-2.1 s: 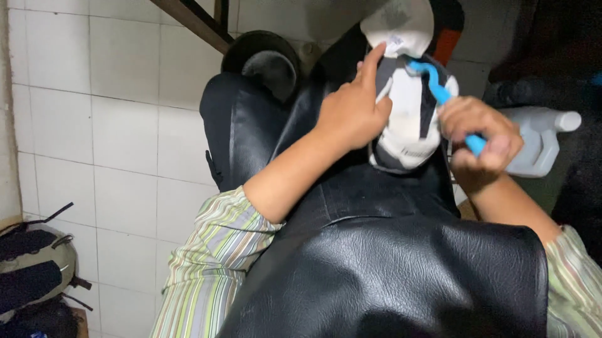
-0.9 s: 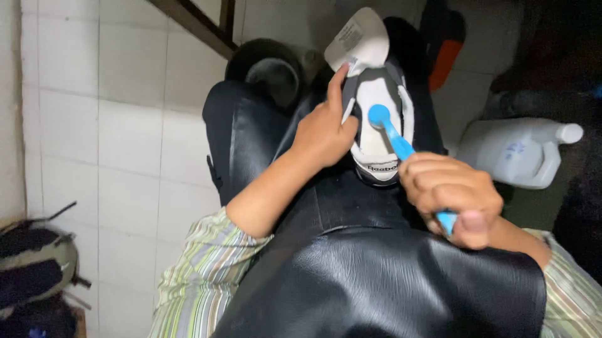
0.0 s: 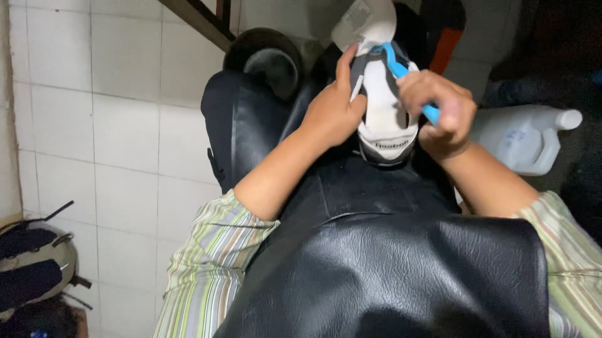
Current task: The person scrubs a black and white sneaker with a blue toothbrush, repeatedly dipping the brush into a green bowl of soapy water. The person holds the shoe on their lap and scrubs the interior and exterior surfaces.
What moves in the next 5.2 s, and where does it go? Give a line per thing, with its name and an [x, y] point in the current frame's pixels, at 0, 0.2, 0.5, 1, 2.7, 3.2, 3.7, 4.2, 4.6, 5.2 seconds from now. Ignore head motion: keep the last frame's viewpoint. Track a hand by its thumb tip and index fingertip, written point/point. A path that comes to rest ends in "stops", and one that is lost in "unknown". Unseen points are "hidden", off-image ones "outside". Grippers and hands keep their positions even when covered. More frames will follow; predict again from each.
black and white sneaker: [384, 96] [381, 99] [385, 100] [390, 96] outside outside outside [381, 88] [392, 120] [389, 122]
blue long-handled toothbrush: [406, 79] [412, 128] [418, 103] [433, 126] hidden hidden hidden [492, 62] [463, 100] [451, 100]
left hand: [363, 99]/[356, 47] [360, 102]/[355, 50] [361, 100]/[356, 50] [369, 99]/[361, 46] outside outside outside [347, 69]/[381, 24] [375, 103]/[396, 79] [358, 107]/[379, 88]
right hand: [451, 116]/[422, 137] [480, 146]/[436, 165] [478, 129]/[436, 140] [463, 165]/[451, 162] unknown

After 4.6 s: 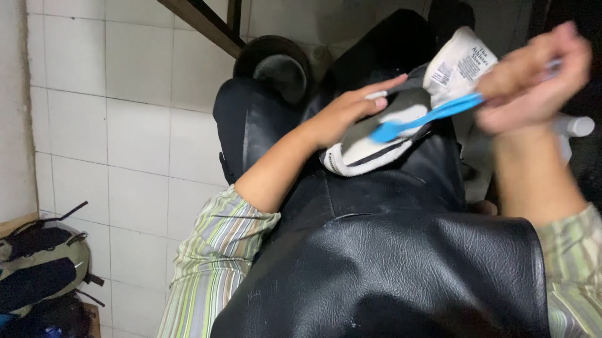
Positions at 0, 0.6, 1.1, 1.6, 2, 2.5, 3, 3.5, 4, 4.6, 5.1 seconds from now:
black and white sneaker: [400, 120] [397, 122] [394, 121] [390, 119] stops
blue long-handled toothbrush: [470, 100] [459, 100] [458, 99] [417, 124] [433, 106] [432, 99] [448, 91] [411, 110] [445, 89] [451, 83] [400, 118]
left hand: [383, 104]/[403, 80] [365, 108]/[386, 89] [360, 105]/[382, 90] [359, 101]/[382, 86] [353, 99]/[370, 114] [354, 100]/[371, 113] [356, 101]/[373, 111] [355, 97]/[374, 112] [355, 111]/[361, 110] [349, 114]/[356, 110] [356, 97]/[374, 122]
right hand: [555, 38]/[533, 85] [521, 42]/[510, 80] [512, 40]/[508, 75] [506, 55]/[483, 88] [494, 46]/[485, 82] [507, 38]/[493, 75] [509, 31]/[493, 71] [498, 37]/[478, 69] [506, 12]/[491, 61] [515, 22]/[502, 61] [480, 46]/[468, 73]

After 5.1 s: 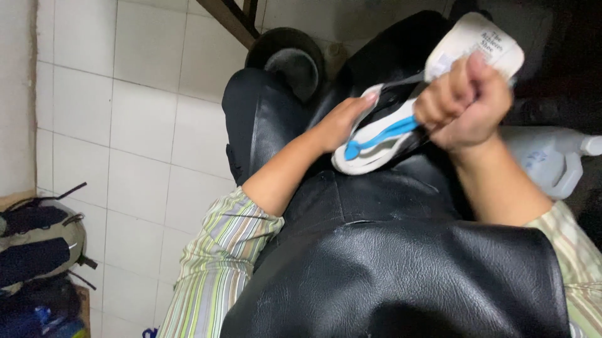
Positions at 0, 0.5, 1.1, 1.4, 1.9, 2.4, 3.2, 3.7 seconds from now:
black and white sneaker: [403, 120] [404, 119] [402, 123] [398, 119] [401, 122] [403, 119] [411, 99] outside
blue long-handled toothbrush: [419, 120] [487, 80] [434, 114] [419, 125] [482, 86] [514, 87] [598, 46] hidden
left hand: [373, 95]/[389, 123] [370, 95]/[394, 117] [374, 97]/[382, 125] [375, 94]/[382, 121] [370, 97]/[379, 120] [371, 94]/[377, 120] [378, 59]/[376, 82] outside
right hand: [513, 49]/[496, 77] [559, 14]/[537, 57] [514, 50]/[485, 91] [501, 51]/[478, 95] [558, 11]/[515, 63] outside/[548, 72] outside unknown

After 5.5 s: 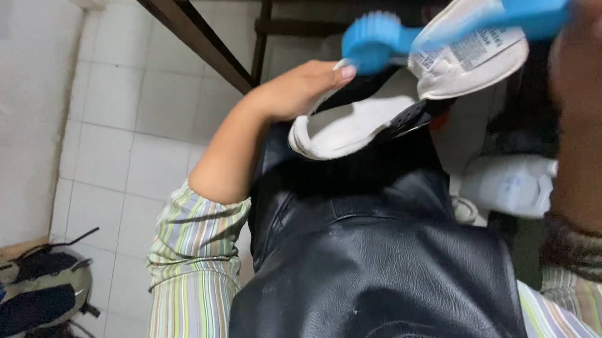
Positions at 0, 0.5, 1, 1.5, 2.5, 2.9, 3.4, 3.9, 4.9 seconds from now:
black and white sneaker: [381, 105] [403, 149] [393, 143] [395, 146] [398, 149] [389, 152] [397, 154] [397, 149] [394, 145]
blue long-handled toothbrush: [517, 14] [474, 126] [413, 148] [468, 115] [429, 142] [405, 157] [460, 122] [449, 127] [464, 112]
left hand: [348, 73]/[355, 86] [382, 137]/[396, 123] [359, 127]/[370, 143] [362, 129]/[362, 143] [369, 137]/[358, 150] [373, 145]/[391, 124] [376, 148]/[393, 128] [374, 144]/[390, 126] [363, 134]/[380, 140]
right hand: outside [553, 89]/[517, 124] [489, 103]/[458, 132] [535, 79]/[506, 107] [464, 93]/[457, 129] [450, 106]/[443, 132] [482, 70]/[481, 97] [485, 82]/[470, 117] [525, 72]/[500, 101]

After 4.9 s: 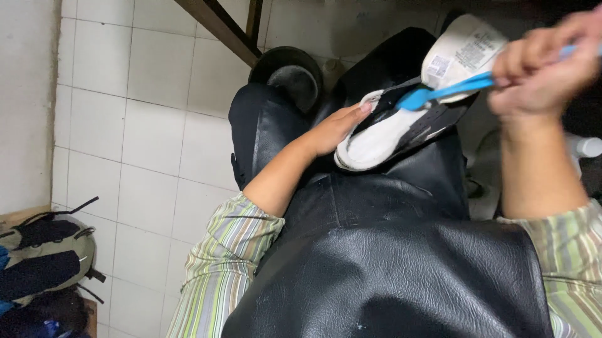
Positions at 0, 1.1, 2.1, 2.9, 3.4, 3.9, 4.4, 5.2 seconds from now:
black and white sneaker: [404, 118] [413, 127] [406, 134] [403, 123] [411, 120] [413, 120] [411, 124] [413, 126]
blue long-handled toothbrush: [493, 78] [500, 93] [427, 130] [423, 120] [491, 86] [504, 87] [437, 131] [438, 132]
left hand: [369, 104]/[389, 112] [386, 116]/[403, 100] [385, 124]/[407, 104] [375, 113]/[390, 113] [372, 104]/[382, 117] [377, 103]/[380, 119] [385, 111]/[382, 127] [386, 115]/[395, 120]
right hand: [581, 23]/[541, 63] [596, 35]/[556, 74] [482, 56]/[463, 107] [488, 51]/[461, 96] [592, 32]/[533, 74] outside/[545, 82] [536, 64]/[493, 111] [516, 66]/[492, 105]

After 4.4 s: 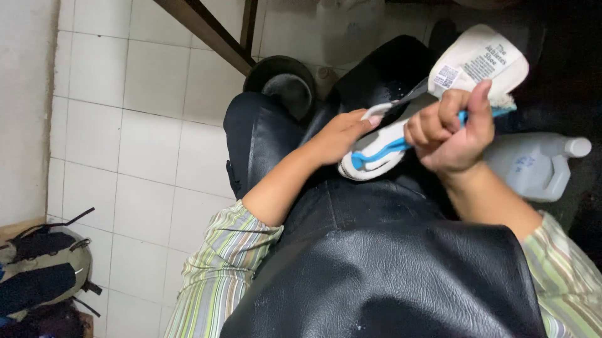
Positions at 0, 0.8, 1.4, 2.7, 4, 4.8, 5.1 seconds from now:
blue long-handled toothbrush: [425, 135] [425, 136] [505, 93] [442, 127] [466, 105] [468, 101] [422, 130]
left hand: [375, 117]/[373, 133] [376, 121]/[386, 126] [377, 123]/[390, 119] [378, 117]/[377, 131] [378, 119]/[383, 130] [374, 122]/[377, 134] [373, 117]/[378, 128]
right hand: [514, 70]/[477, 115] [496, 73]/[476, 110] [589, 21]/[550, 70] [509, 67]/[476, 110] [538, 36]/[505, 85] [523, 23]/[501, 75] [494, 54]/[469, 103]

